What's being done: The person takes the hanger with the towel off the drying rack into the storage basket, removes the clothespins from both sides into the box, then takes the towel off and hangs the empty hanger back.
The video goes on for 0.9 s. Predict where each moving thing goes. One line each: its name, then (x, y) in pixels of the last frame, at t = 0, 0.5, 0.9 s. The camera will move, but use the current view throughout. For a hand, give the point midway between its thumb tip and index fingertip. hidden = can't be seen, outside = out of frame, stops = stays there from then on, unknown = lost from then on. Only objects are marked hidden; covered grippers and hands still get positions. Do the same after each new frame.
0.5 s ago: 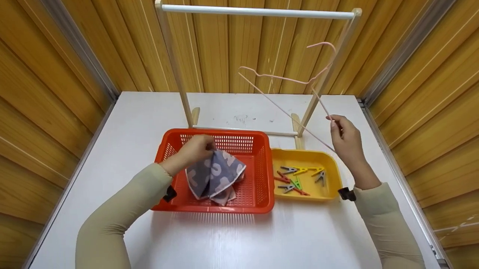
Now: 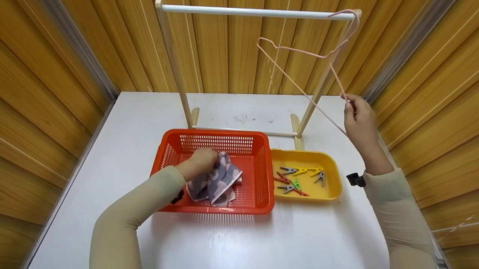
pink wire hanger: (318, 58) (325, 50) hidden
left hand: (217, 167) (224, 157) unknown
right hand: (349, 103) (352, 93) unknown

